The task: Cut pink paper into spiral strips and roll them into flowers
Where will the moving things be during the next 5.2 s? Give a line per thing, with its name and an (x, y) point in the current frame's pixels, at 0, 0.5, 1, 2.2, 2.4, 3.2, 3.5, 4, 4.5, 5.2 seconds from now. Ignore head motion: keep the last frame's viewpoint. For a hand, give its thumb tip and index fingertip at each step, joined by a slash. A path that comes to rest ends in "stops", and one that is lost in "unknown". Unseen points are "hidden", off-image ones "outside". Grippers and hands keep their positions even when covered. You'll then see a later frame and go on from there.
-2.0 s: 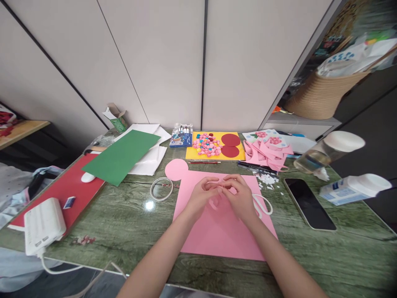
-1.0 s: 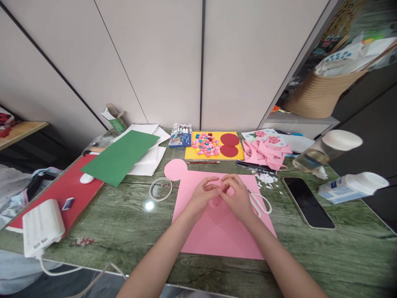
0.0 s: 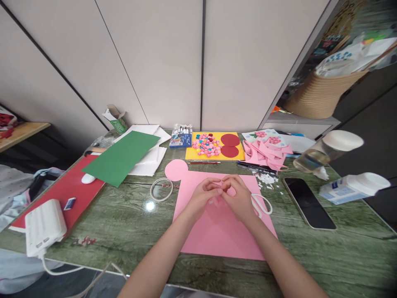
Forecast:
right hand: (221, 188)/(223, 192) (221, 189)/(219, 189) (222, 187)/(213, 185) (218, 189)/(212, 187) (220, 188)/(214, 187) (221, 189)/(218, 188) (220, 188)/(212, 185) (221, 187)/(221, 190) (221, 188)/(218, 188) (221, 188)/(216, 186)

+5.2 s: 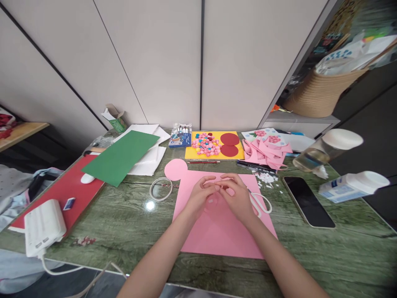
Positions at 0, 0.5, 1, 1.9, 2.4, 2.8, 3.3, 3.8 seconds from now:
right hand: (220, 187)/(215, 185) (219, 188)/(222, 192) (218, 187)/(212, 185) (219, 187)/(219, 188) (217, 187)/(211, 185) (219, 186)/(220, 189) (219, 187)/(216, 186) (220, 186)/(216, 185)

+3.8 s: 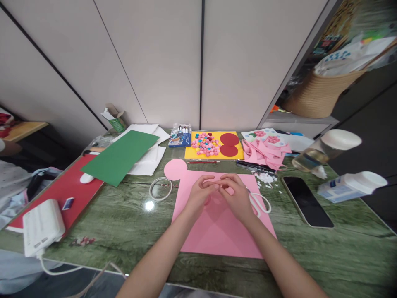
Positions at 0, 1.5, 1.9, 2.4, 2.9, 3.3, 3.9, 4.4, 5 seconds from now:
right hand: (219, 186)/(216, 185) (220, 189)/(223, 191) (218, 188)/(216, 187) (219, 186)/(215, 186) (219, 188)/(218, 188) (219, 187)/(213, 185) (220, 188)/(222, 191) (219, 187)/(214, 185) (220, 188)/(220, 190)

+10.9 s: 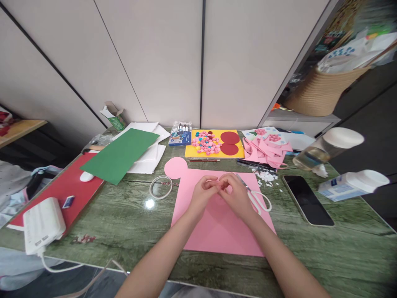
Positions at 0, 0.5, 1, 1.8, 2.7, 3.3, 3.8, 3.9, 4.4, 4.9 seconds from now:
right hand: (219, 187)/(220, 188) (220, 185)/(211, 183) (220, 186)/(220, 187) (219, 185)/(217, 186) (220, 185)/(212, 184) (219, 185)/(212, 184) (220, 186)/(219, 187) (220, 186)/(221, 189) (220, 185)/(213, 182) (220, 186)/(219, 187)

